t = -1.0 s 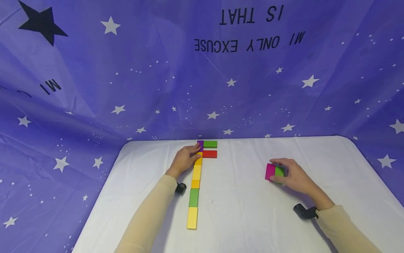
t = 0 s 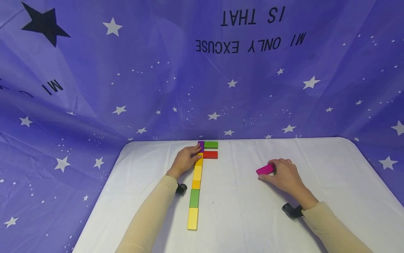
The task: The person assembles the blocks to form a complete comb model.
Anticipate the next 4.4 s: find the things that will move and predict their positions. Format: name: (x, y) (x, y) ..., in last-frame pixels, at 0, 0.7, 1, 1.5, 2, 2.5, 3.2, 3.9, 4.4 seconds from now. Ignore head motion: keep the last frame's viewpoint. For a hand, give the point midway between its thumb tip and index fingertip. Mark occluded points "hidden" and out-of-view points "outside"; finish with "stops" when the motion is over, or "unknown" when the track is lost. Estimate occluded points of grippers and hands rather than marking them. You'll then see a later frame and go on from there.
magenta rectangular block: (265, 170) (262, 170) (262, 170) (258, 166) (249, 165) (238, 165) (226, 164) (217, 165) (212, 166)
right hand: (265, 171) (265, 171) (265, 171) (262, 168) (251, 167) (240, 166) (228, 166) (218, 167) (214, 167)

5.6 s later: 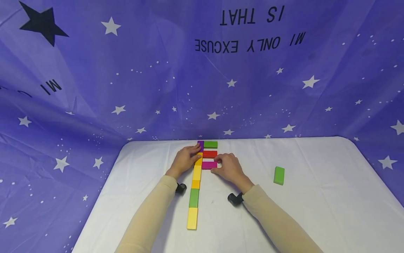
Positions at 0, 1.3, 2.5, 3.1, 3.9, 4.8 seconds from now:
green rectangular block: (279, 175) (279, 175) (279, 175) (272, 176) (271, 175) (259, 177)
right hand: (211, 166) (246, 164) (278, 175) (273, 178) (275, 177) (262, 179)

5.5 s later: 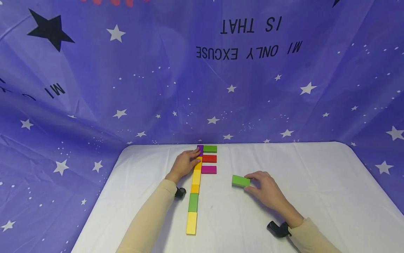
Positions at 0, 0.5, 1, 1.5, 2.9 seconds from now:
green rectangular block: (241, 182) (230, 181) (220, 181) (213, 181) (209, 181)
right hand: (244, 184) (233, 182) (222, 183) (215, 183) (210, 182)

